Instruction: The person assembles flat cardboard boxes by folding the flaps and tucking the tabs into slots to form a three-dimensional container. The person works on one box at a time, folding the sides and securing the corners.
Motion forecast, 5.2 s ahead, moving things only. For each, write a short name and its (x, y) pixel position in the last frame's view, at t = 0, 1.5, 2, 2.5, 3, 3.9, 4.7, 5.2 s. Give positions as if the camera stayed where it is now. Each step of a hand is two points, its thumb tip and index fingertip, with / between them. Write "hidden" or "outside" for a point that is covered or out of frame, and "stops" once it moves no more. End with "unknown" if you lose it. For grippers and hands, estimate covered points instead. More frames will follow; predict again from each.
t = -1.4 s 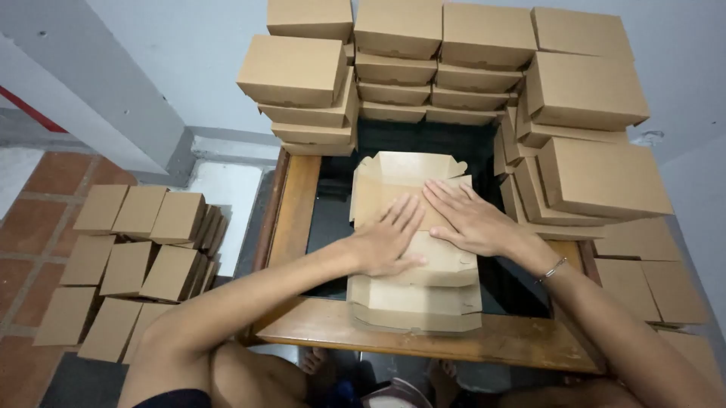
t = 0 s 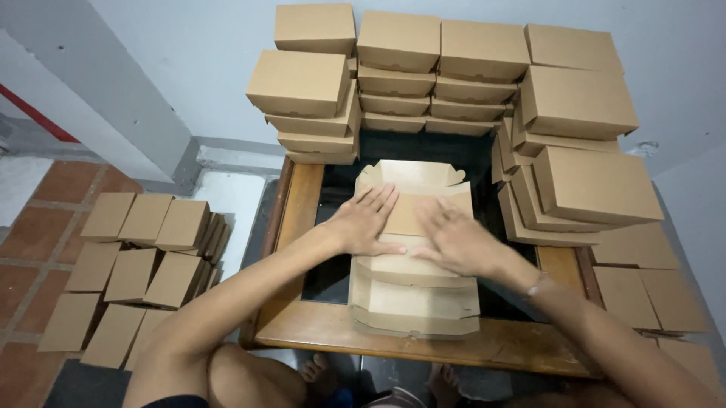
left hand: (405, 256)/(397, 194) (441, 277)/(434, 200) (410, 255)/(407, 192) (432, 266)/(417, 197) (415, 240)/(415, 194) (417, 200)/(410, 193) (418, 209)/(418, 211) (406, 232)/(412, 222)
right hand: (411, 258)/(414, 211) (430, 243)/(438, 201) (415, 243)/(406, 206) (430, 249)/(434, 207) (433, 250)/(435, 205) (411, 266)/(404, 232) (414, 250)/(410, 221) (417, 280)/(411, 269)

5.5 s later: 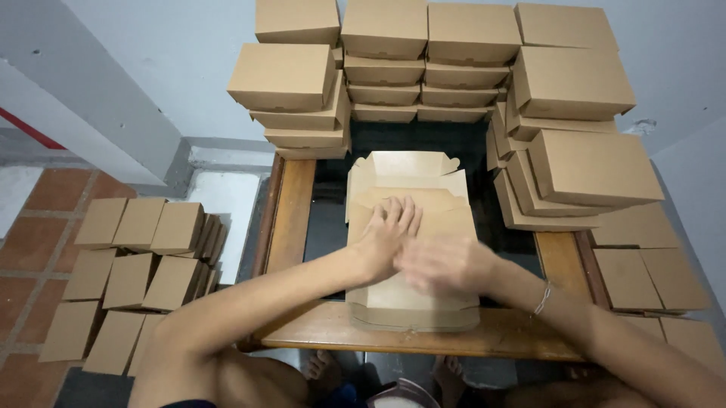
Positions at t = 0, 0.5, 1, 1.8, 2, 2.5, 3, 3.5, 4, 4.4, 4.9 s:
left hand: (404, 250)/(415, 209) (395, 211)/(398, 181) (401, 213)/(401, 199) (395, 193)/(403, 189) (397, 195)/(402, 190) (428, 267)/(436, 223) (429, 271)/(439, 247) (412, 253)/(393, 194) (407, 250)/(392, 186) (417, 252)/(406, 186) (447, 262)/(441, 195)
right hand: (407, 282)/(396, 269) (420, 224)/(416, 193) (429, 202)/(430, 194) (438, 192)/(433, 188) (436, 198)/(436, 191) (442, 203)/(434, 201) (406, 209)/(378, 200) (448, 212)/(436, 207) (460, 205)/(458, 206) (440, 211)/(433, 200) (455, 212)/(448, 199)

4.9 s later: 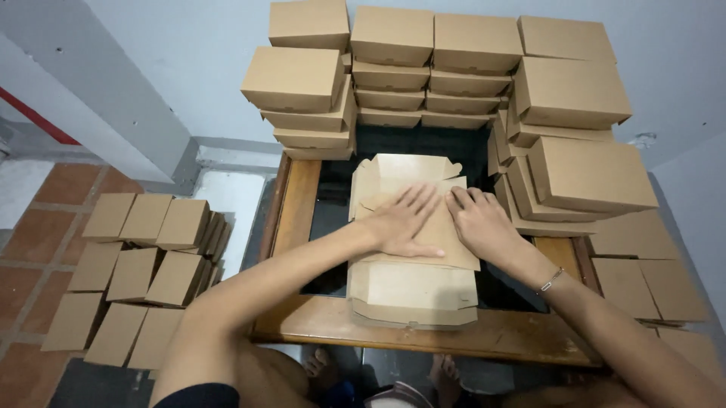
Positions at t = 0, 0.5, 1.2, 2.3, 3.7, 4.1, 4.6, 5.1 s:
flat brown cardboard box blank: (415, 228) (417, 228) (423, 170) (407, 236) (415, 254) stops
left hand: (446, 260)/(442, 196) (406, 236)/(401, 191) (384, 162)/(390, 150) (387, 215)/(403, 203) (389, 217)/(389, 203) (435, 274)/(441, 216) (436, 269)/(438, 229) (415, 240)/(403, 193)
right hand: (455, 213)/(449, 201) (460, 217)/(449, 199) (486, 208)/(480, 174) (457, 200)/(453, 191) (445, 211)/(445, 207) (449, 199)/(431, 201) (416, 207)/(392, 198) (448, 209)/(441, 200)

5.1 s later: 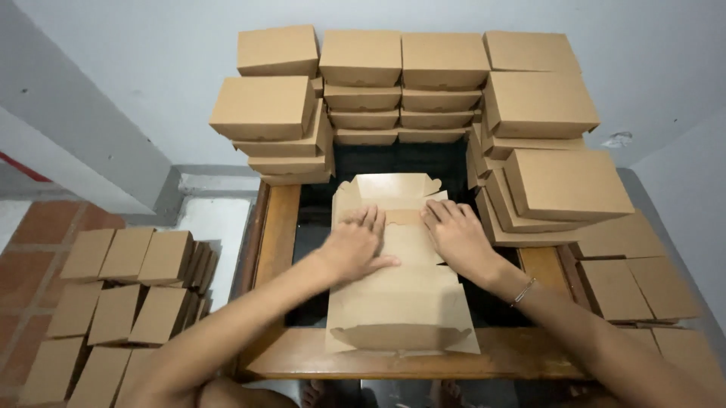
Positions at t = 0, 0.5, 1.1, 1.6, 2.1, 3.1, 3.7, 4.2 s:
flat brown cardboard box blank: (400, 275) (400, 277) (386, 271) (391, 239) (438, 252) (426, 269) stops
left hand: (398, 263)/(384, 215) (381, 261)/(367, 210) (360, 226)/(354, 207) (336, 175)/(341, 178) (334, 261)/(336, 268) (345, 289)/(343, 293) (339, 280)/(343, 273) (349, 290)/(348, 272)
right hand: (430, 227)/(423, 218) (435, 226)/(426, 215) (429, 238)/(420, 207) (430, 245)/(443, 203) (511, 202)/(508, 172) (409, 313)/(363, 309) (393, 306)/(344, 300) (383, 304)/(389, 308)

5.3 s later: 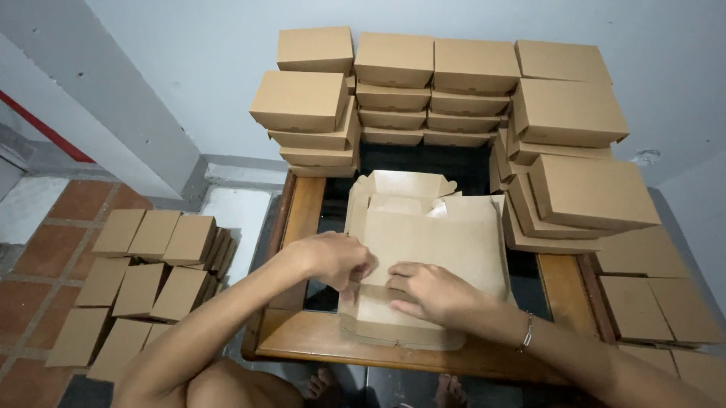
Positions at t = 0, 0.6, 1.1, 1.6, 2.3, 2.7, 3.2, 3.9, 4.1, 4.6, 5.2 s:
flat brown cardboard box blank: (429, 255) (433, 240) (432, 241) (433, 239) (429, 241) (427, 241) (403, 241) (399, 242) stops
left hand: (346, 300)/(350, 283) (372, 271)/(367, 270) (375, 271)/(364, 259) (377, 274)/(365, 254) (395, 286)/(384, 248) (398, 283)/(390, 247) (390, 286)/(388, 274) (411, 288)/(392, 282) (407, 266)/(394, 273) (402, 265)/(398, 258) (397, 274)/(392, 257)
right hand: (392, 303)/(390, 288) (414, 278)/(411, 261) (414, 289)/(405, 281) (429, 295)/(421, 283) (438, 308)/(422, 282) (443, 313)/(420, 281) (417, 307)/(416, 282) (430, 305)/(434, 297) (432, 296)/(430, 291) (420, 284)/(409, 283) (431, 280)/(398, 284)

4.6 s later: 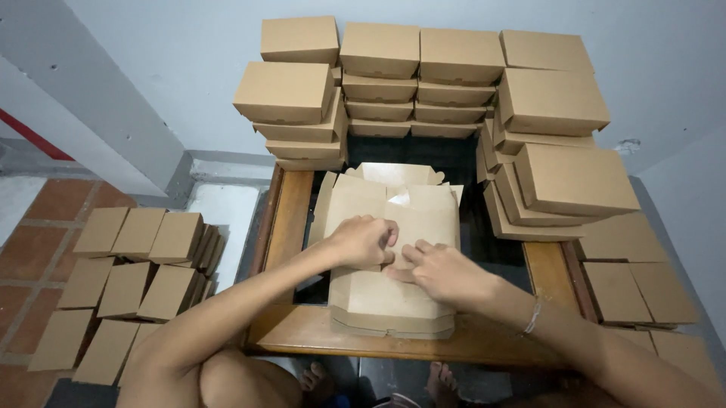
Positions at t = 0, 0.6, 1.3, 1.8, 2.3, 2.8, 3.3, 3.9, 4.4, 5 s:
flat brown cardboard box blank: (387, 231) (387, 232) (389, 230) (392, 230) (391, 230) (389, 231) (362, 228) stops
left hand: (392, 257)/(389, 250) (387, 266)/(382, 249) (383, 269)/(380, 251) (383, 268)/(380, 251) (393, 272)/(380, 249) (409, 275)/(404, 268) (371, 273)/(369, 270) (396, 296)/(388, 267) (397, 292)/(391, 273) (399, 246)/(391, 256)
right hand: (410, 275)/(400, 274) (422, 271)/(389, 276) (432, 264)/(406, 275) (440, 268)/(417, 275) (440, 266)/(418, 274) (429, 306)/(422, 260) (417, 310)/(403, 259) (419, 289)/(413, 256) (426, 291)/(416, 267) (433, 258)/(430, 256)

